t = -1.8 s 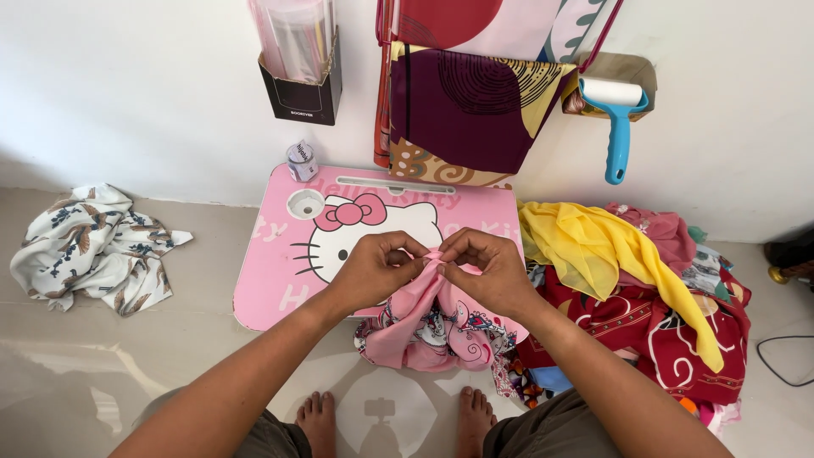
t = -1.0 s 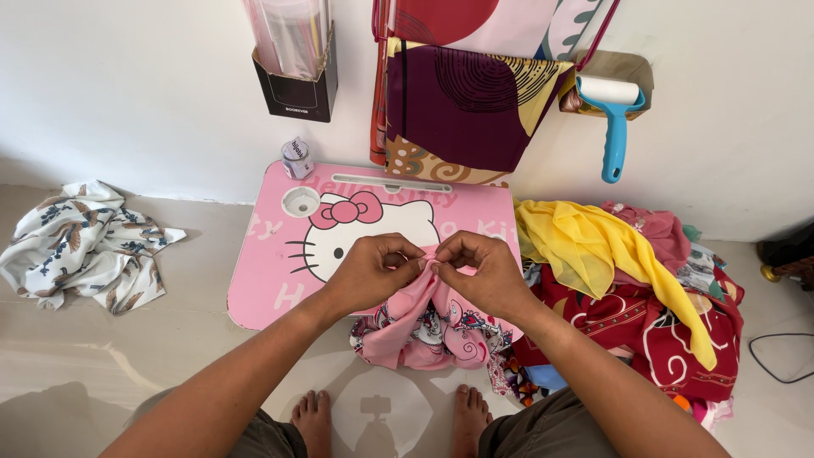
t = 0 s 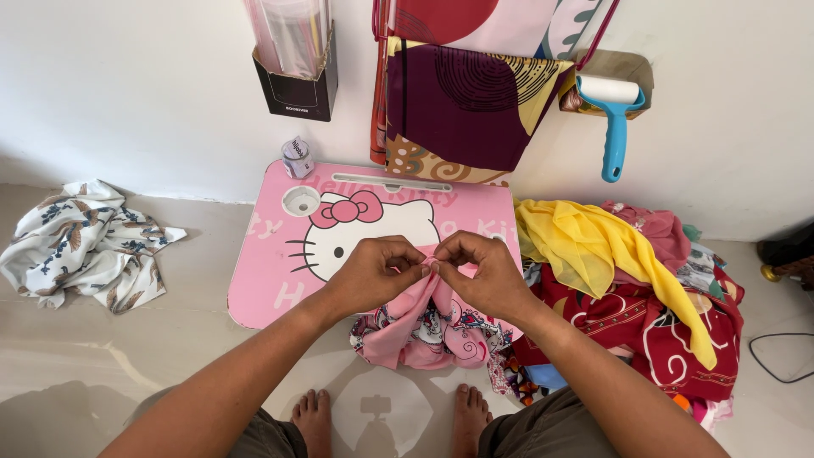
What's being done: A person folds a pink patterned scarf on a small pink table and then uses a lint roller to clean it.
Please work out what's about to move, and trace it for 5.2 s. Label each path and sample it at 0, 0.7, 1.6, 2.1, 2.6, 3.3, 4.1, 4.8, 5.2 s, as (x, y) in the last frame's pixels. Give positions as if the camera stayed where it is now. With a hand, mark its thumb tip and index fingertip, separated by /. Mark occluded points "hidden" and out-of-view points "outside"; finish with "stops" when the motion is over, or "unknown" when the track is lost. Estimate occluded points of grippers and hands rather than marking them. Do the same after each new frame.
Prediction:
pink floral scarf: (429, 321) (428, 322) (423, 325) (424, 324) (426, 321) (448, 294) (417, 282) (396, 271) (392, 270)
left hand: (421, 271)/(424, 264) (417, 268)/(423, 264) (415, 268)/(422, 267) (411, 268)/(421, 266) (416, 271)/(427, 268) (403, 264)/(406, 259) (253, 214)/(257, 203) (210, 199)/(207, 198) (216, 198)/(208, 198)
right hand: (437, 268)/(438, 263) (432, 270)/(431, 262) (433, 267)/(431, 265) (436, 262)/(432, 262) (450, 260)/(442, 255) (554, 212)/(554, 202) (634, 191)/(639, 184) (641, 177)/(646, 175) (637, 178)/(645, 174)

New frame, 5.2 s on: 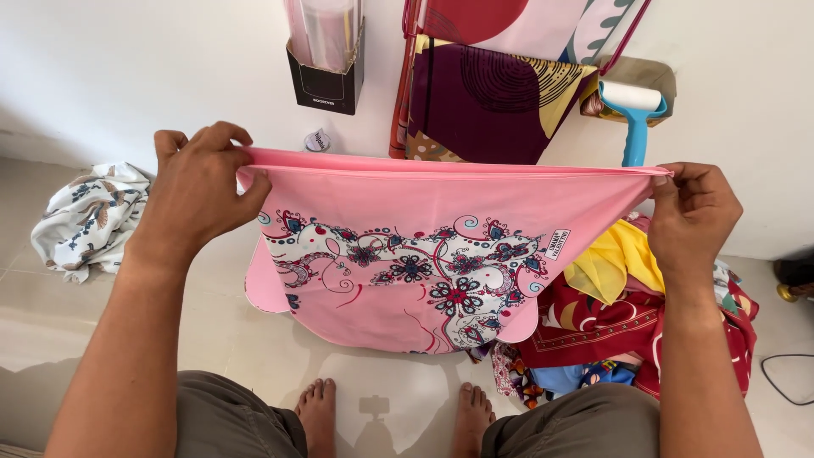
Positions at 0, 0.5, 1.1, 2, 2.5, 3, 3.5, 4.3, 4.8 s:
pink floral scarf: (417, 252) (412, 260) (416, 255) (418, 233) (385, 241) (415, 195) (408, 205) (413, 224) (410, 223)
left hand: (257, 173)/(248, 174) (236, 179)/(227, 175) (228, 165)/(237, 165) (12, 101)/(38, 70) (45, 58)/(58, 24) (90, 10)/outside (28, 13)/outside (197, 109)/(196, 88) (179, 80)/(174, 58)
right hand: (659, 176)/(667, 172) (633, 177)/(643, 174) (657, 176)/(663, 173) outside (667, 171)/(667, 154) (801, 97)/outside outside (714, 155)/(718, 147) (707, 137)/(713, 130)

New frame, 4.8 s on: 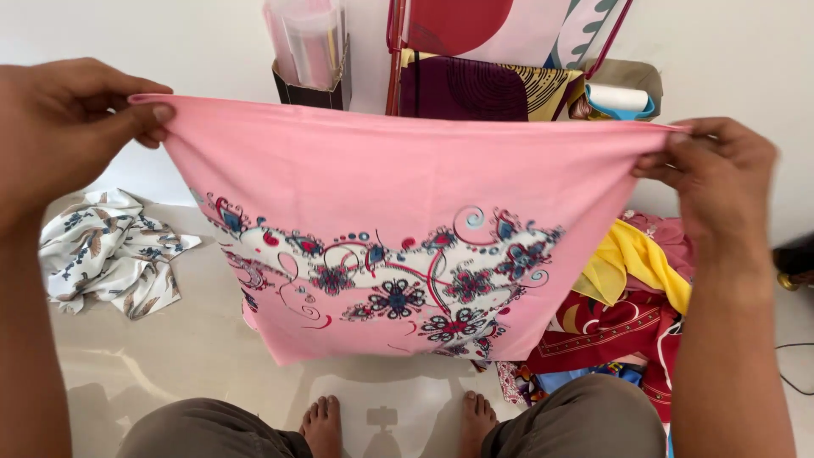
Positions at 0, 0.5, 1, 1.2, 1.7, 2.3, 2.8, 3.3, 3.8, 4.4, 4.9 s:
pink floral scarf: (394, 235) (406, 125) (386, 258) (389, 273) (393, 282) (393, 270) (397, 271) stops
left hand: (163, 111)/(157, 90) (335, 400)/(330, 387) (205, 320)/(209, 314) (220, 333)/(233, 310) (236, 286)/(239, 284) (286, 200)/(284, 200) (298, 202)/(289, 197) (298, 237)/(276, 214) (285, 298)/(259, 260) (274, 309)/(262, 274) (314, 325)/(327, 288)
right hand: (673, 139)/(677, 132) outside/(790, 75) (601, 314)/(589, 307) (580, 328)/(568, 322) (574, 285)/(569, 281) (520, 210)/(520, 210) (512, 211)/(515, 209) (512, 238)/(523, 232) (522, 299)/(536, 278) (526, 317)/(539, 288) (475, 336)/(479, 290)

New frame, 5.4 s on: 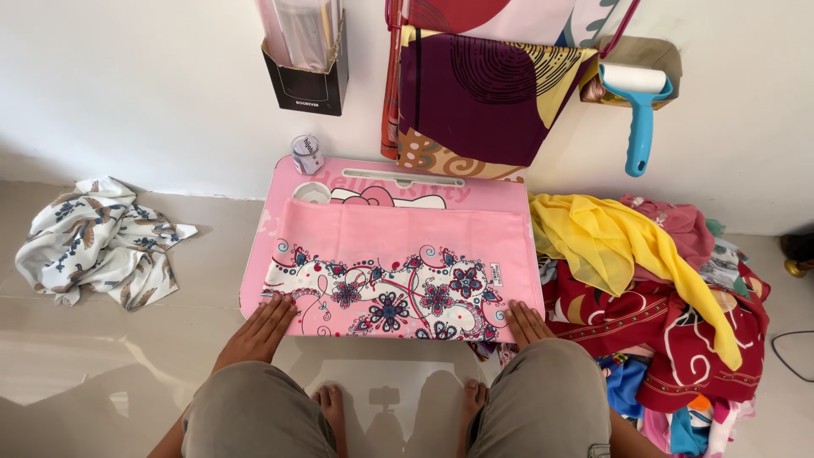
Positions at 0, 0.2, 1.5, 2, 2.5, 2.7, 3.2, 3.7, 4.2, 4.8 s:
pink floral scarf: (398, 272) (398, 281) (394, 197) (396, 259) (396, 254) (385, 257) (390, 248) stops
blue lint roller: (641, 108) (641, 108) (641, 108) (641, 108) (641, 108) (641, 108) (641, 108) (696, 95) (529, 282) (480, 189)
left hand: (282, 342)/(295, 304) (280, 356)/(290, 317) (227, 236)/(229, 217) (263, 322)/(272, 315) (269, 324)/(268, 308) (268, 338)/(263, 313) (301, 298)/(297, 272) (278, 323)/(261, 284) (325, 327)/(318, 282) (333, 315)/(337, 293)
right hand: (515, 333)/(508, 307) (526, 337)/(516, 313) (587, 224)/(583, 209) (536, 304)/(524, 295) (535, 303)/(524, 278) (539, 305)/(523, 274) (644, 165)/(674, 147) (676, 137)/(722, 93) (537, 306)/(536, 277) (492, 204)/(492, 188)

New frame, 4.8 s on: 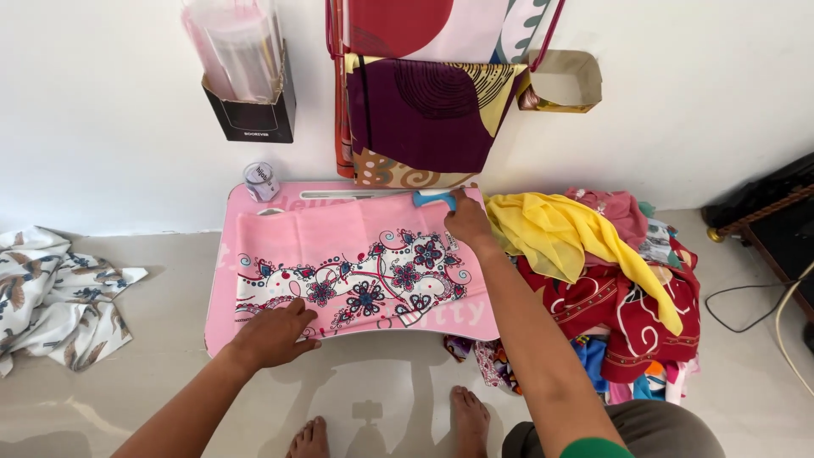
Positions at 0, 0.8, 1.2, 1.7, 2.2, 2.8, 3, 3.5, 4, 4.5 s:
blue lint roller: (440, 198) (396, 209) (375, 293) (344, 222) (291, 266) (259, 276) (243, 237) (277, 302) (254, 240) (313, 302)
left hand: (310, 341)/(311, 318) (264, 318)/(259, 305) (264, 313)/(257, 304) (257, 321)/(252, 322) (260, 327)/(249, 328) (255, 378)/(248, 362) (260, 367)/(247, 360) (246, 332)/(235, 334) (253, 316)/(245, 303) (256, 296)/(248, 274)
right hand: (452, 212)/(451, 195) (407, 227)/(403, 207) (382, 315)/(382, 293) (346, 239)/(350, 224) (295, 286)/(299, 270) (261, 296)/(268, 279) (245, 253)/(251, 239) (282, 322)/(285, 303) (257, 259)/(262, 243) (318, 327)/(322, 304)

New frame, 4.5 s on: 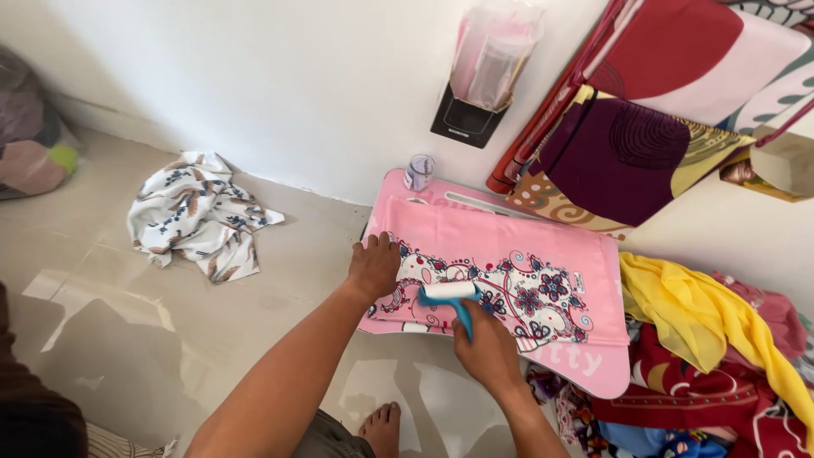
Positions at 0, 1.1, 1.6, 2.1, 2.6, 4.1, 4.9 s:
blue lint roller: (455, 302) (490, 276) (496, 293) (519, 251) (536, 325) (587, 240) (608, 277)
left hand: (388, 274)/(385, 251) (385, 297)/(378, 250) (379, 299)/(376, 252) stops
right hand: (458, 327)/(461, 306) (490, 296)/(497, 282) (500, 318)/(503, 299) (523, 272)/(526, 256) (540, 350)/(542, 328) (597, 264)/(597, 243) (620, 301)/(618, 279)

